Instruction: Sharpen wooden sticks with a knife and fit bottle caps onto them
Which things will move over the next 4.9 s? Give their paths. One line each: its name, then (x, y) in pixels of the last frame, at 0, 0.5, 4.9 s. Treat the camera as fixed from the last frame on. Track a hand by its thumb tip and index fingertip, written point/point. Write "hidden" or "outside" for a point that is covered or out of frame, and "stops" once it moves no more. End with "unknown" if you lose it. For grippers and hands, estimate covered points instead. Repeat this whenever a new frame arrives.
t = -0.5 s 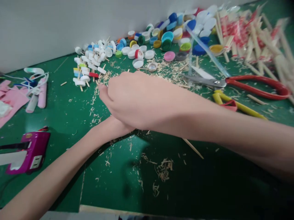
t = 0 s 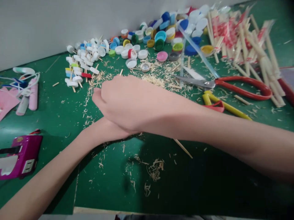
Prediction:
white bottle cap: hidden (135, 110) (140, 105)
left hand: (143, 129)/(140, 119) (146, 114)/(148, 109) (144, 111)/(144, 100)

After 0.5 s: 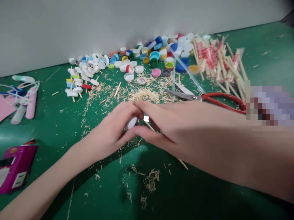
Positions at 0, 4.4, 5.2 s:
white bottle cap: (132, 123) (136, 117) (143, 124)
wooden stick: (166, 145) hidden (153, 127)
left hand: (141, 128)/(143, 123) (140, 124)/(140, 113) (146, 130)/(146, 121)

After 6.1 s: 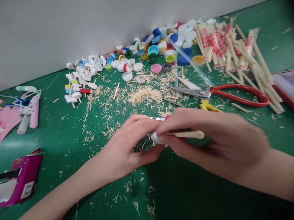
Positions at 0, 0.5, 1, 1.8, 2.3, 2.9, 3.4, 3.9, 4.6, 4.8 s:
white bottle cap: (157, 138) (141, 130) (145, 131) (145, 131) (140, 121) (137, 118) (126, 107) (123, 106) (138, 117) (141, 120)
wooden stick: (180, 135) (146, 116) (162, 115) (161, 115) (153, 98) (159, 108) (145, 82) (136, 77) (159, 86) (164, 88)
scissors with red and yellow handles: (216, 97) (216, 97) (216, 97) (216, 97) (216, 97) (218, 100) (260, 78) (233, 98) (195, 126) (193, 127)
red utility knife: (168, 118) (168, 118) (168, 118) (168, 118) (168, 118) (196, 114) (214, 104) (184, 135) stops
left hand: (157, 148)/(169, 130) (147, 136)/(150, 124) (152, 139)/(156, 125) (151, 138)/(155, 128) (143, 126)/(143, 115) (140, 123)/(140, 111) (130, 109)/(130, 103) (125, 107)/(128, 102) (140, 118)/(145, 111) (143, 119)/(150, 114)
right hand: (168, 138)/(161, 138) (137, 124)/(147, 130) (143, 128)/(147, 134) (142, 132)/(148, 138) (224, 96)/(206, 95) (212, 110)/(217, 91) (244, 78)/(247, 75) unknown

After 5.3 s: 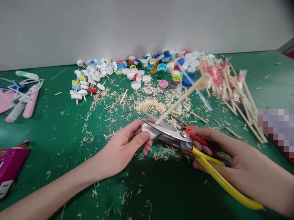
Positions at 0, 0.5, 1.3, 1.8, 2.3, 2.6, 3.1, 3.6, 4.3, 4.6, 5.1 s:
white bottle cap: (150, 130) (155, 137) (156, 139) (157, 140) (158, 144) (157, 143) (157, 145) hidden hidden hidden hidden
wooden stick: (178, 103) (198, 114) (198, 110) (205, 116) (214, 125) (209, 119) (201, 124) (177, 145) (157, 164) (156, 150) (153, 147)
scissors with red and yellow handles: (194, 144) (196, 149) (200, 149) (196, 151) (199, 156) (197, 154) (197, 156) (194, 155) (183, 166) (180, 159) (183, 162)
left hand: (151, 128)/(155, 131) (158, 139)/(161, 144) (150, 136)/(167, 136) (155, 140)/(167, 145) (162, 146)/(174, 152) (157, 143)/(170, 151) (162, 146)/(176, 150) (169, 165)/(152, 125) (176, 172)/(144, 153) (175, 160)/(143, 147) (172, 161)/(140, 145)
right hand: (190, 156)/(183, 136) (177, 161)/(179, 138) (183, 165)/(183, 144) (179, 164)/(181, 141) (184, 162)/(190, 151) (183, 157)/(191, 150) (188, 154)/(193, 150) (195, 149)/(198, 148) (184, 163)/(184, 153) (188, 159)/(187, 157) (185, 159)/(192, 160)

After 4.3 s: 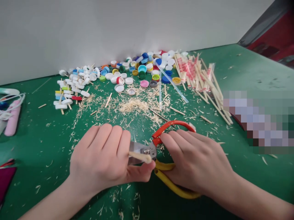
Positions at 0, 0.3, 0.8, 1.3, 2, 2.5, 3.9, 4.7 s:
white bottle cap: hidden hidden hidden hidden hidden (143, 124) hidden (144, 132)
wooden stick: (138, 156) (137, 145) (134, 143) (139, 136) (140, 131) (186, 105) (175, 120) (171, 112)
scissors with red and yellow handles: (160, 154) (158, 149) (161, 151) (162, 148) (159, 149) (181, 134) (176, 151) (177, 140)
left hand: (152, 160)/(124, 149) (150, 150)/(124, 144) (149, 151)/(122, 143) (147, 143)/(128, 138) (149, 142)/(128, 141) (141, 132)/(143, 116) (139, 148)/(138, 158) (122, 120)/(135, 124)
right hand: (160, 152)/(162, 144) (165, 147)/(166, 146) (163, 149)/(170, 148) (169, 146)/(171, 146) (160, 149)/(169, 148) (170, 135)/(179, 125) (167, 148)/(170, 143) (173, 140)/(179, 133)

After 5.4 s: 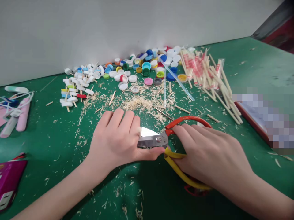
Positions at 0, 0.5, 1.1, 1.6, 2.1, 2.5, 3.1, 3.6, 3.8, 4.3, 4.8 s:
white bottle cap: hidden hidden hidden hidden hidden (151, 120) (149, 137) (150, 146) (150, 147) (151, 126) hidden
wooden stick: (138, 131) (138, 141) (138, 128) (141, 121) (148, 117) (182, 97) (171, 106) (178, 108) (176, 107) (164, 111) (144, 122)
scissors with red and yellow handles: (171, 144) (171, 147) (169, 145) (167, 145) (172, 138) (186, 131) (182, 139) (185, 147) (184, 147) (183, 132) (172, 141)
left hand: (160, 148)/(132, 132) (147, 139)/(131, 140) (157, 139)/(136, 135) (144, 127)/(136, 131) (150, 123)/(139, 117) (152, 125)/(154, 115) (144, 131)/(148, 143) (154, 137)/(141, 153) (156, 144)/(141, 155) (146, 133)/(139, 105) (167, 145)/(142, 129)
right hand: (175, 142)/(179, 142) (178, 145)/(178, 144) (178, 146)/(178, 146) (168, 145)/(175, 144) (174, 141)/(180, 135) (174, 131)/(189, 127) (168, 142)/(181, 134) (177, 146)/(179, 141) (178, 145)/(180, 141) (184, 129)/(192, 128) (176, 140)/(182, 141)

